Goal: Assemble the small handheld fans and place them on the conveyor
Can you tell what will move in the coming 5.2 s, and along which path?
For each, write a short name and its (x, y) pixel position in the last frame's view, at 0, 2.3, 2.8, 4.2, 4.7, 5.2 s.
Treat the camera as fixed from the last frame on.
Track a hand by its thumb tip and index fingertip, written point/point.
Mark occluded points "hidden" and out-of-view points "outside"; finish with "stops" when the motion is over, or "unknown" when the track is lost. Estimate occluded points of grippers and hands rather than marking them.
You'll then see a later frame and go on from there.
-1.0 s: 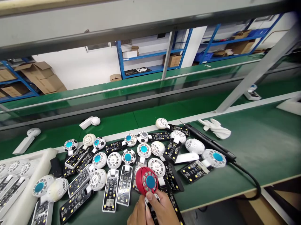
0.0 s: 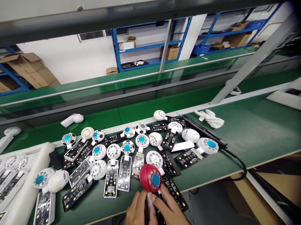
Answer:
red basketball fan: (152, 189) (154, 192) (156, 193) (151, 188) (149, 187) (142, 173)
right hand: (151, 191)/(149, 179) (153, 194)/(146, 181) (156, 198)/(148, 184) (161, 194)/(161, 213) (160, 193)/(162, 198) (151, 182)/(156, 188)

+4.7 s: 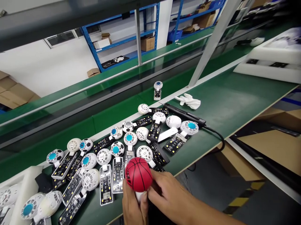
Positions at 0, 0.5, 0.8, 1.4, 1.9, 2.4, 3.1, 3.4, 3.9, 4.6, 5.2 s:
red basketball fan: (139, 184) (129, 173) (128, 176) (135, 170) (141, 175) (148, 177) (127, 170) (124, 152) (122, 144) (121, 141) (120, 142)
left hand: (140, 190)/(131, 174) (130, 180)/(131, 169) (129, 182)/(127, 171) (130, 178)/(133, 172) (135, 183)/(138, 177) (144, 184)/(148, 176) (119, 163)/(129, 154) (125, 161)/(116, 146) (118, 158)/(113, 147) (115, 154)/(113, 143) (117, 155)/(114, 143)
right hand: (148, 187)/(150, 192) (136, 180)/(141, 185) (139, 183)/(144, 189) (137, 180)/(136, 183) (139, 183)/(146, 190) (149, 192)/(159, 196) (117, 155)/(127, 156) (115, 141)/(116, 144) (120, 146)/(120, 138) (115, 144)/(116, 142) (117, 146)/(115, 142)

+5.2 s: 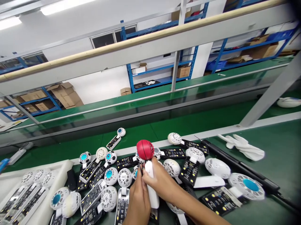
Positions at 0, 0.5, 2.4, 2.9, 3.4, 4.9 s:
red basketball fan: (148, 167) (191, 149) hidden hidden (176, 210) (165, 189)
white fan with white-cased handle: (116, 138) (111, 137) (132, 147) stops
left hand: (143, 182)/(141, 166) (118, 138)/(116, 135) unknown
right hand: (145, 172)/(144, 165) (185, 147)/(184, 145) unknown

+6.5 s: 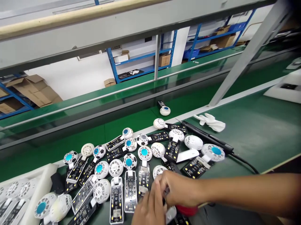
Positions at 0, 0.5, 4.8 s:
red basketball fan: (179, 210) outside (33, 156)
left hand: (160, 201)/(158, 182) outside (101, 154)/(100, 149)
right hand: (161, 206)/(156, 210) outside unknown

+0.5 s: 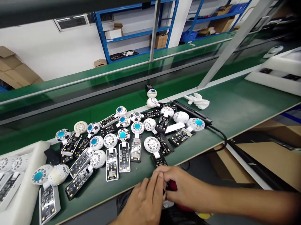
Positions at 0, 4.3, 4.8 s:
red basketball fan: (171, 191) (18, 125) (18, 125)
white fan with bare black circuit board: (151, 91) (151, 91) (79, 111)
left hand: (158, 195)/(161, 176) (95, 129)/(94, 125) (83, 113)/(76, 110)

